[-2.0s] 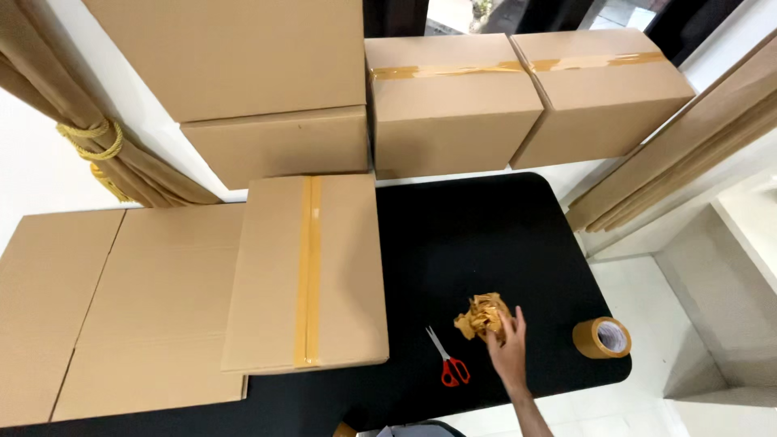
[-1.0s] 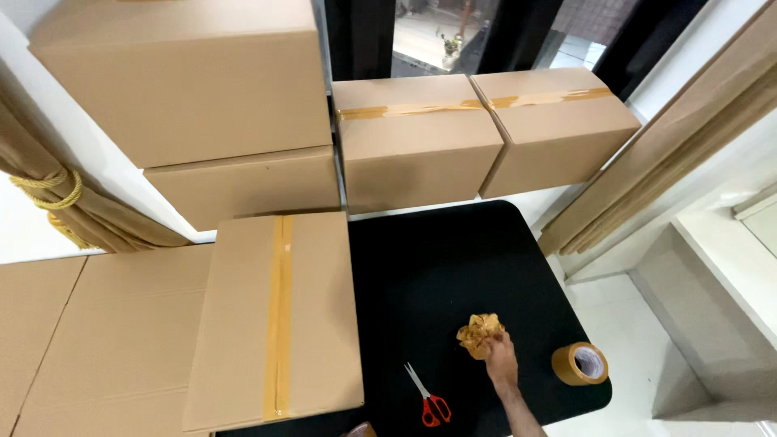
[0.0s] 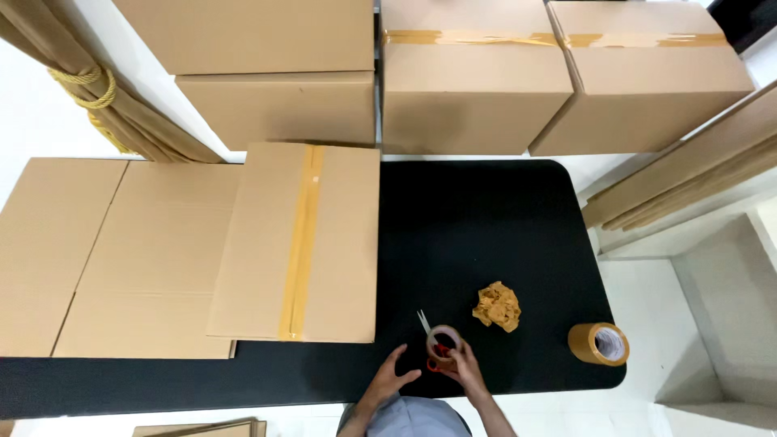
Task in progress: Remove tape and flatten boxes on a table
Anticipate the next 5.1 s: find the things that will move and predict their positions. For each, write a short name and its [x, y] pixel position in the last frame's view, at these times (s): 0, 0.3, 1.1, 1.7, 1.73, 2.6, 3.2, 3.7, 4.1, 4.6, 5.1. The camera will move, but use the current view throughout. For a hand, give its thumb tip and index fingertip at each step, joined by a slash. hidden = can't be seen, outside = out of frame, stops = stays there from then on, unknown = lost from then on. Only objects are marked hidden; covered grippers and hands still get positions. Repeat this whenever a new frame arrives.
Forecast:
cardboard box with taped flaps: [300, 240] [300, 240] [297, 244] [280, 250] [278, 251] [239, 251] [232, 247] [223, 247] [217, 248] [210, 239] [215, 238]
thin brown tape roll: [444, 344] [465, 344] [447, 348] stops
strip of brown packing tape: hidden hidden hidden hidden hidden [278, 321] [262, 309] [264, 306] stops
left hand: [421, 372]/[400, 340] [373, 371]/[373, 367] [249, 366]/[237, 346] [247, 361]/[232, 344] [245, 361]/[230, 345] [195, 309]/[168, 284] [193, 281]/[159, 263] [268, 312]/[246, 273] [262, 306]/[238, 271] stops
right hand: [447, 347]/[449, 340] [476, 345]/[477, 342] [400, 337]/[392, 325] [373, 355]/[393, 323] [374, 353]/[393, 323] [355, 304]/[383, 276] [334, 284]/[346, 265] [273, 298]/[283, 284] [273, 295]/[278, 287] [276, 295]/[278, 288] [282, 288]/[281, 292]

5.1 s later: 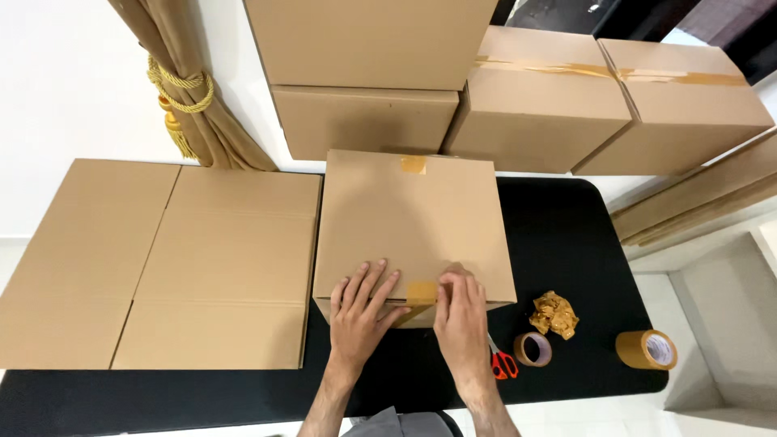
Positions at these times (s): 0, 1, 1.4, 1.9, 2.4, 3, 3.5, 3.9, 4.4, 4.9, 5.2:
strip of brown packing tape: [418, 300] [419, 301] [418, 300] [417, 300] [413, 299] [412, 309] [411, 315] [417, 317] [422, 322] [418, 323] [415, 320]
right hand: [443, 285]/[439, 289] [438, 293]/[437, 286] [433, 288]/[431, 284] [435, 290]/[436, 284] [434, 292]/[428, 296] [409, 312]/[415, 279] [422, 317]/[413, 314] [420, 318]/[412, 318] [422, 316]/[414, 318] [420, 317]/[414, 322] [417, 319]/[410, 319]

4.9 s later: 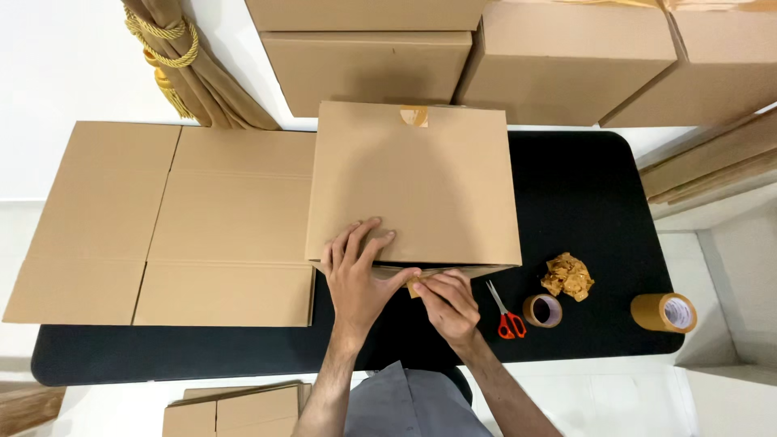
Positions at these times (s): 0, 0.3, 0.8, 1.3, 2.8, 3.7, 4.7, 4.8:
cardboard box with taped flaps: [414, 192] [413, 192] [412, 191] [411, 191] [427, 220] [406, 248] stops
strip of brown packing tape: [415, 286] [413, 283] [412, 285] [409, 289] [431, 259] [411, 254] stops
left hand: [420, 269]/[393, 237] [420, 267]/[391, 236] [419, 265]/[390, 237] [419, 263]/[390, 237] [368, 236]/[329, 221] [359, 217]/[326, 202] [407, 226]/[396, 201] [405, 226]/[396, 201]
right hand: [417, 281]/[410, 286] [414, 283]/[407, 283] [414, 290]/[408, 291] [417, 305]/[408, 304] [477, 225]/[532, 207] [435, 194]/[468, 181] [400, 189]/[406, 171] [402, 190]/[405, 178]

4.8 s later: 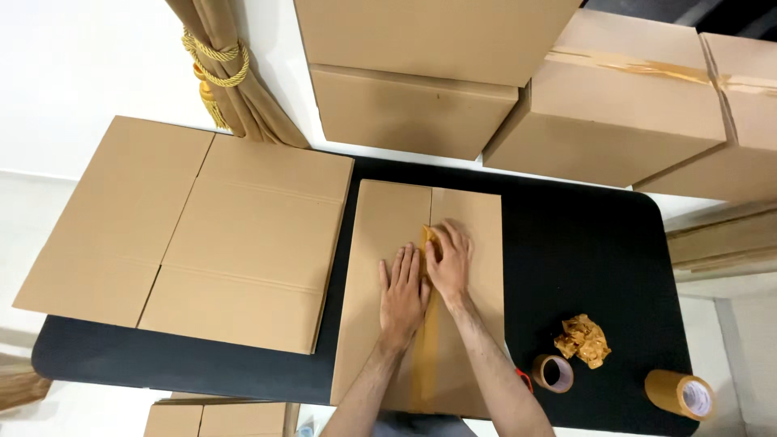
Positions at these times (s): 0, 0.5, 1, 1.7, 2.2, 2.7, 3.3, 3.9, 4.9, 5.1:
strip of brown packing tape: [427, 310] [427, 324] [429, 316] [425, 331] [423, 336] [424, 333] [423, 346] [420, 348] [425, 383] [435, 372]
left hand: [426, 280]/[419, 252] [427, 281]/[419, 253] [417, 284]/[411, 252] [407, 275]/[414, 261] [407, 274]/[412, 262] [394, 273]/[409, 265] [391, 273]/[407, 270] [397, 274]/[410, 275] [404, 338]/[406, 322] [427, 380]/[426, 364]
right hand: [427, 242]/[431, 229] [440, 259]/[432, 259] [426, 263]/[446, 237] [429, 274]/[429, 272] [433, 298]/[428, 291] [428, 294]/[445, 263] [434, 336]/[422, 322] [412, 340]/[419, 324] [433, 394]/[414, 391] [441, 388]/[423, 379]

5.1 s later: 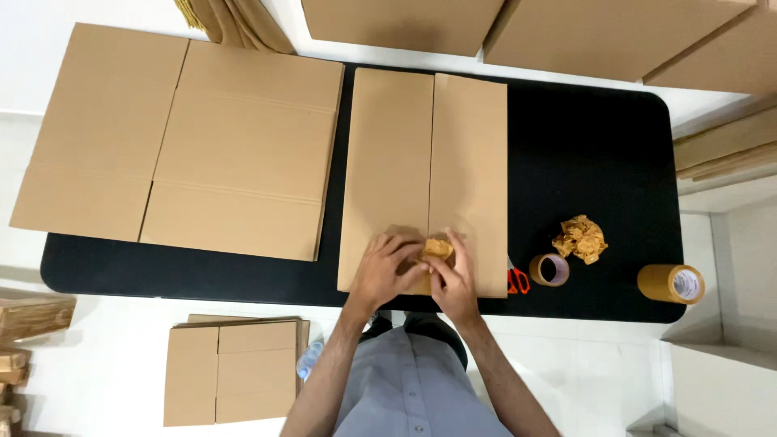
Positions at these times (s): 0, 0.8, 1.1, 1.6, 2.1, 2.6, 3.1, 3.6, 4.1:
cardboard box with taped flaps: [426, 182] [419, 183] [417, 189] [421, 186] [420, 185] [421, 183] [418, 183] [421, 181] [449, 181]
strip of brown packing tape: [436, 252] [426, 264] [426, 268] [427, 270] [429, 270] [415, 291] [418, 313] [432, 316] [549, 299]
left hand: [428, 258]/[426, 247] [414, 250]/[414, 250] [415, 260]/[414, 259] [425, 277]/[429, 259] [422, 286]/[417, 278] [407, 298]/[403, 250] [406, 293]/[400, 251] [401, 294]/[401, 247] [478, 287]/[487, 271]
right hand: [441, 267]/[424, 259] [479, 256]/[461, 253] [419, 273]/[422, 254] [439, 271]/[432, 258] [420, 274]/[423, 254] [417, 301]/[422, 298] [404, 318]/[410, 302] [431, 322]/[434, 317] [586, 308]/[572, 292]

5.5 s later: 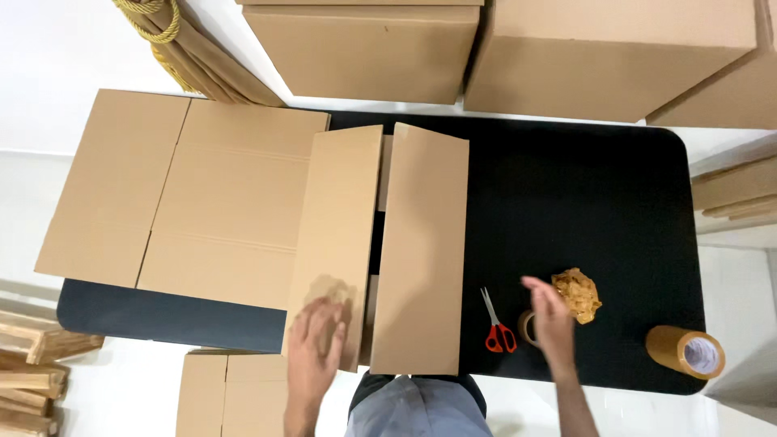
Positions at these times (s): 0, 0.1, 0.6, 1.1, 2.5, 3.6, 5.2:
cardboard box with taped flaps: [381, 249] [384, 246] [379, 248] [398, 239] [390, 249] [390, 226] [396, 227]
left hand: [342, 327]/[344, 312] [339, 328]/[323, 293] [360, 362]/[314, 299] [288, 323]/[292, 311] [367, 244]/[362, 212] [356, 249]/[359, 238] unknown
right hand: [544, 289]/[532, 280] [477, 316]/[468, 300] [416, 361]/[431, 321] [487, 358]/[471, 363] [391, 212]/[384, 191] [399, 250]/[404, 262] [502, 362]/[527, 353]

